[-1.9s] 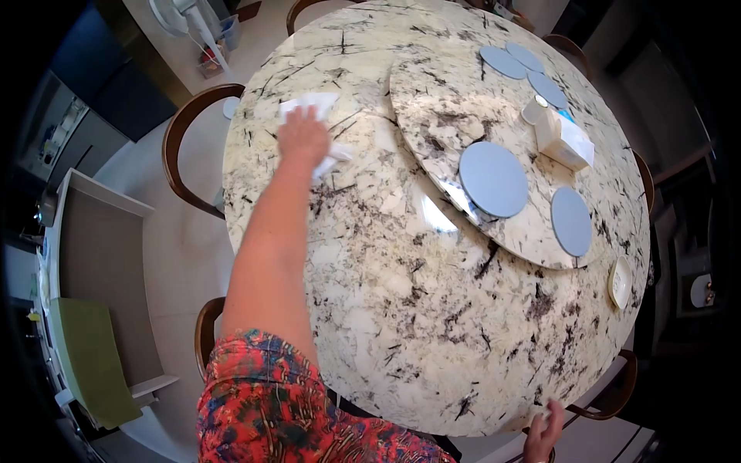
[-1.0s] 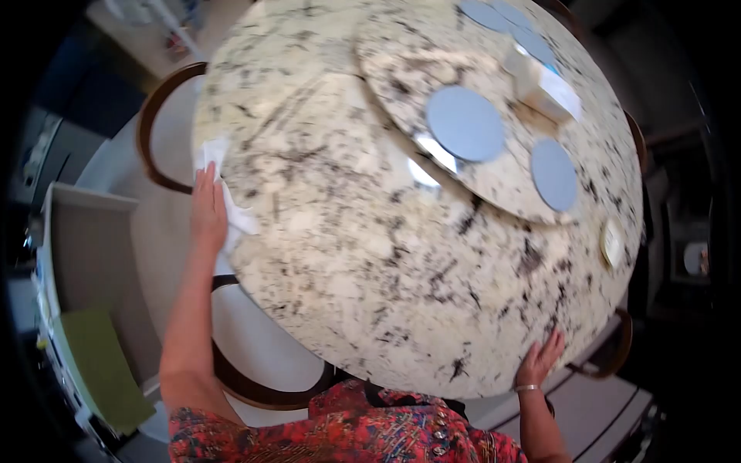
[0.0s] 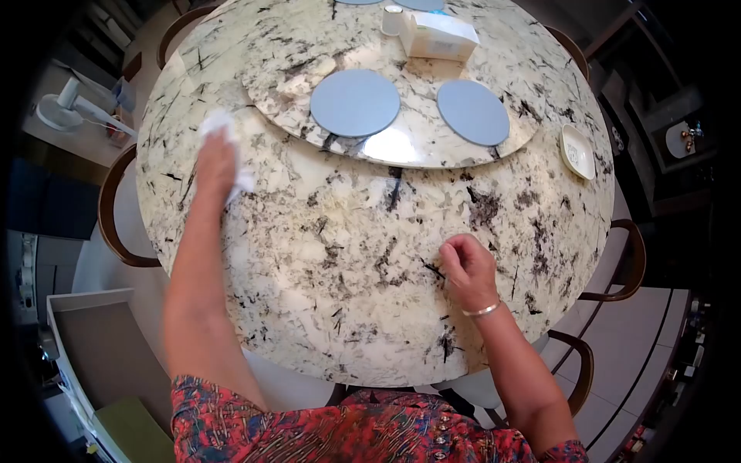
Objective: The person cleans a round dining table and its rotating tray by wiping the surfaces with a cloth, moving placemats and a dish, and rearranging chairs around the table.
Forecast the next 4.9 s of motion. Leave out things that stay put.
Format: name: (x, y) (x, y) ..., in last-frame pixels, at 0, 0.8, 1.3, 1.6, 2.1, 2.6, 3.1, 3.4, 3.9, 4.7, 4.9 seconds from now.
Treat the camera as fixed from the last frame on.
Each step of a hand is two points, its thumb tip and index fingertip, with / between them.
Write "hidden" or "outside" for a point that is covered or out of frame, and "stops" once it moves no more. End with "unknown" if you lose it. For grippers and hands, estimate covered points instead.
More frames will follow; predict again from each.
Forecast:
white cloth: (225, 148) (493, 339) (265, 292) (472, 321) (342, 251) (520, 370) (487, 206) (563, 255) (289, 273) (537, 169) (542, 185)
left hand: (227, 146)/(220, 137) (479, 341)/(491, 335) (286, 316)/(268, 288) (472, 351)/(481, 325) (358, 252)/(359, 237) (506, 378)/(524, 372) (510, 224)/(501, 189) (577, 265)/(567, 252) (308, 297)/(300, 272) (547, 195)/(550, 175) (556, 208)/(557, 186)
right hand: (445, 251)/(450, 251) (486, 388)/(478, 391) (475, 355)/(464, 357) (489, 342)/(472, 335) (493, 351)/(479, 347) (501, 350)/(494, 346) (498, 361)/(491, 358) (501, 352)/(496, 349) (489, 349)/(479, 345) (524, 363)/(512, 373) (510, 388)/(497, 397)

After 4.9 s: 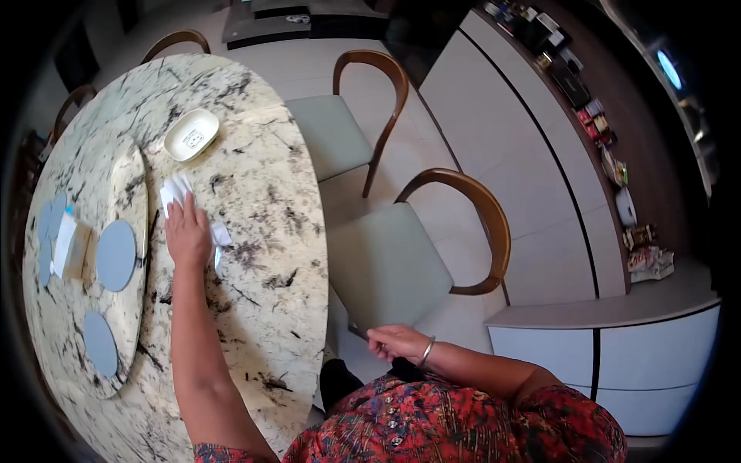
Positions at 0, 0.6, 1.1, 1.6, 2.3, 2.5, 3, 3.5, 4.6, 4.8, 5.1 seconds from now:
white cloth: (188, 208) (249, 329) (245, 295) (245, 295) (245, 295) (245, 295) (320, 305) (427, 229) (374, 137) (360, 147) (326, 193)
wooden chair with grey seat: (411, 255) (411, 255) (415, 262) (407, 260) (374, 306) (381, 302) stops
left hand: (200, 212)/(189, 195) (282, 330)/(255, 315) (374, 321)/(360, 306) (372, 332)/(363, 337) (367, 362)/(361, 359) (355, 335)/(342, 328) (331, 303)/(339, 288) (427, 208)/(441, 205) (396, 102)/(389, 101) (369, 126)/(361, 130) (301, 198)/(292, 200)
right hand: (369, 331)/(373, 347) (531, 229)/(522, 235) (508, 218)/(499, 225) (505, 219)/(496, 223) (446, 305)/(443, 314) (459, 302)/(463, 306) (485, 221)/(479, 224) (461, 194)/(465, 210) (394, 102)/(393, 107) (368, 98)/(375, 100) (311, 123)/(321, 124)

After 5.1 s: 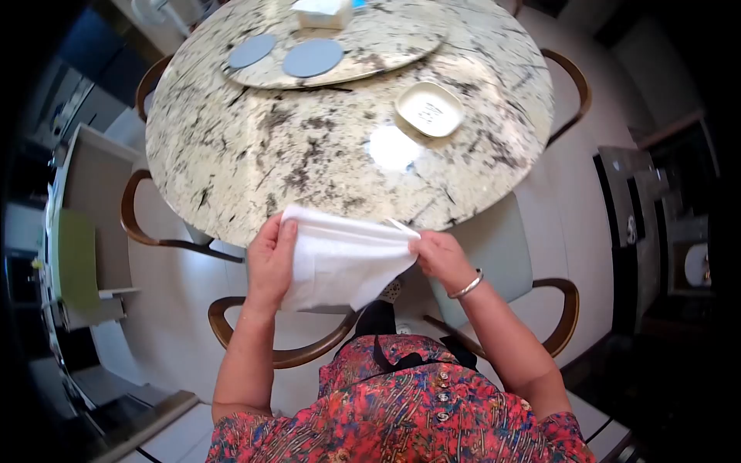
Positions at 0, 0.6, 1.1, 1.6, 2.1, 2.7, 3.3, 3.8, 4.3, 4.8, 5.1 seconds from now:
white cloth: (342, 259) (316, 202) (355, 117) (456, 84) (406, 97) (443, 95) (449, 154) (260, 162) (412, 183) (342, 199) (420, 194)
cream square dish: (430, 110) (429, 109) (461, 140) (524, 248) (511, 213) (527, 245) (516, 215) (442, 99) stops
left hand: (292, 224)/(301, 217) (320, 193)/(305, 165) (376, 93)/(354, 81) (481, 79)/(468, 64) (421, 87)/(413, 77) (460, 87)/(455, 75) (458, 133)/(467, 132) (262, 148)/(272, 139) (425, 171)/(426, 161) (363, 199)/(354, 179) (446, 206)/(441, 175)
right hand: (412, 240)/(414, 254) (446, 132)/(453, 145) (482, 153)/(485, 164) (530, 267)/(525, 274) (523, 230)/(517, 235) (536, 265)/(530, 267) (529, 229)/(523, 235) (465, 107)/(470, 120) (485, 230)/(478, 232) (458, 219)/(447, 217) (484, 254)/(475, 256)

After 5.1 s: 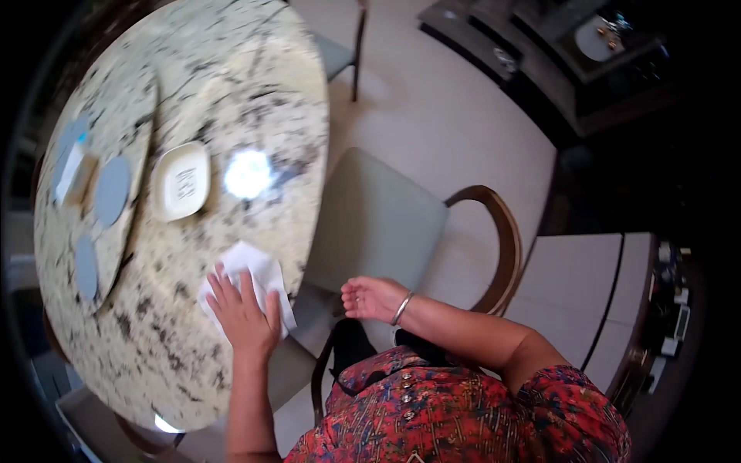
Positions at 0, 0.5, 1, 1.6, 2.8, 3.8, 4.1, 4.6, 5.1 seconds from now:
white cloth: (249, 287) (303, 191) (304, 194) (317, 146) (207, 106) (139, 84) (140, 130) (117, 160) (131, 82)
round marble rotating tray: (102, 185) (102, 185) (102, 185) (102, 185) (102, 185) (102, 185) (102, 185) (106, 181) (107, 168)
left hand: (269, 296)/(239, 273) (328, 184)/(288, 170) (324, 185)/(284, 178) (322, 119)/(287, 123) (216, 83)/(190, 111) (138, 74)/(128, 80) (144, 121)/(129, 133) (117, 145)/(105, 161) (131, 78)/(122, 81)
right hand: (351, 281)/(345, 290) (525, 278)/(522, 287) (594, 267)/(592, 269) (574, 140)/(574, 142) outside (191, 31)/(193, 36) (153, 59)/(159, 63) (140, 69)/(150, 60) (154, 83)/(169, 84)

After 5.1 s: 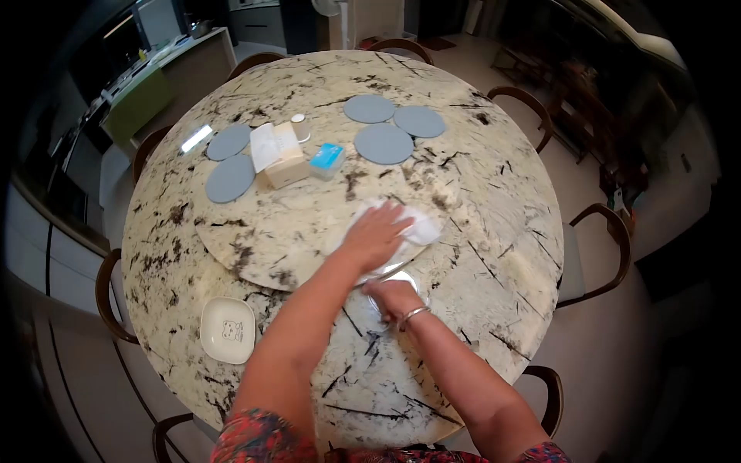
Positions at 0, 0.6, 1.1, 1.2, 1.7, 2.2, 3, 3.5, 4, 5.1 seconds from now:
white cloth: (391, 235) (350, 243) (336, 187) (342, 198) (323, 269) (303, 257) (272, 253) (271, 252) (269, 250) (356, 246)
round marble rotating tray: (324, 191) (336, 191) (331, 192) (330, 194) (327, 186) (311, 189) (311, 189) (311, 189) (311, 189) (353, 179)
round blue placemat: (419, 122) (419, 122) (416, 203) (411, 209) (377, 234) (338, 252) (285, 122) stops
round blue placemat: (369, 109) (369, 109) (369, 109) (369, 109) (369, 109) (369, 109) (357, 199) (360, 189) (287, 121) (287, 121)
left hand: (395, 234)/(402, 213) (352, 236)/(353, 223) (359, 185)/(354, 171) (359, 205)/(362, 190) (347, 282)/(352, 267) (306, 252)/(303, 253) (281, 242)/(277, 237) (288, 247)/(281, 232) (291, 250)/(281, 235) (371, 260)/(377, 242)
right hand: (374, 278)/(374, 296) (460, 211)/(468, 216) (440, 208)/(451, 216) (435, 215)/(446, 226) (399, 249)/(407, 269) (372, 252)/(388, 246) (365, 199)/(389, 193) (372, 166)/(387, 176) (399, 180)/(407, 174) (427, 243)/(430, 234)

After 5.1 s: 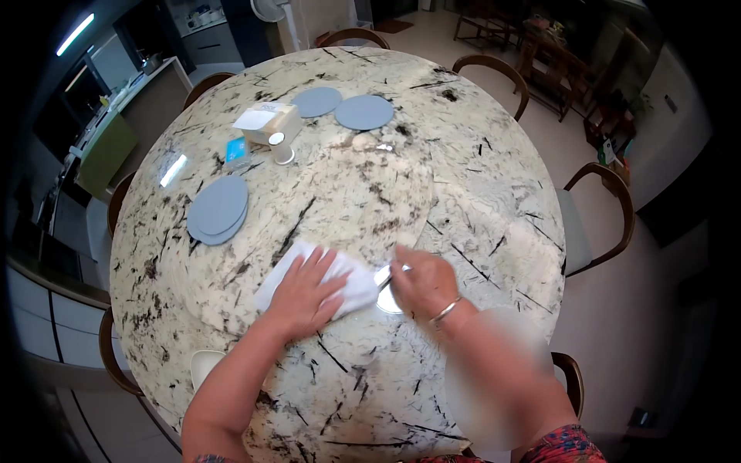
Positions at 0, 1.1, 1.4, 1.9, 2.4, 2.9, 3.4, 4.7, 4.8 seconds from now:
white cloth: (317, 281) (290, 248) (272, 259) (261, 262) (309, 245) (229, 270) (333, 313) (181, 398) (175, 381)
cream square dish: (206, 367) (206, 367) (206, 367) (206, 367) (206, 367) (206, 367) (206, 367) (243, 373) (281, 302)
round marble rotating tray: (303, 203) (282, 224) (274, 223) (274, 223) (271, 228) (269, 229) (291, 228) (236, 249) (236, 249)
round blue placemat: (364, 112) (378, 203) (360, 222) (374, 160) (311, 224) stops
left hand: (337, 296)/(341, 271) (312, 246)/(306, 224) (295, 257)/(290, 235) (276, 261)/(270, 238) (333, 243)/(332, 224) (243, 265)/(226, 247) (352, 319)/(351, 299) (193, 394)/(175, 384) (186, 373)/(170, 364)
right hand: (398, 264)/(401, 252) (391, 232)/(411, 221) (376, 235)/(399, 236) (382, 169)/(391, 177) (405, 200)/(412, 199) (386, 238)/(396, 234) (405, 258)/(406, 246) (264, 351)/(279, 352) (311, 295)/(324, 297)

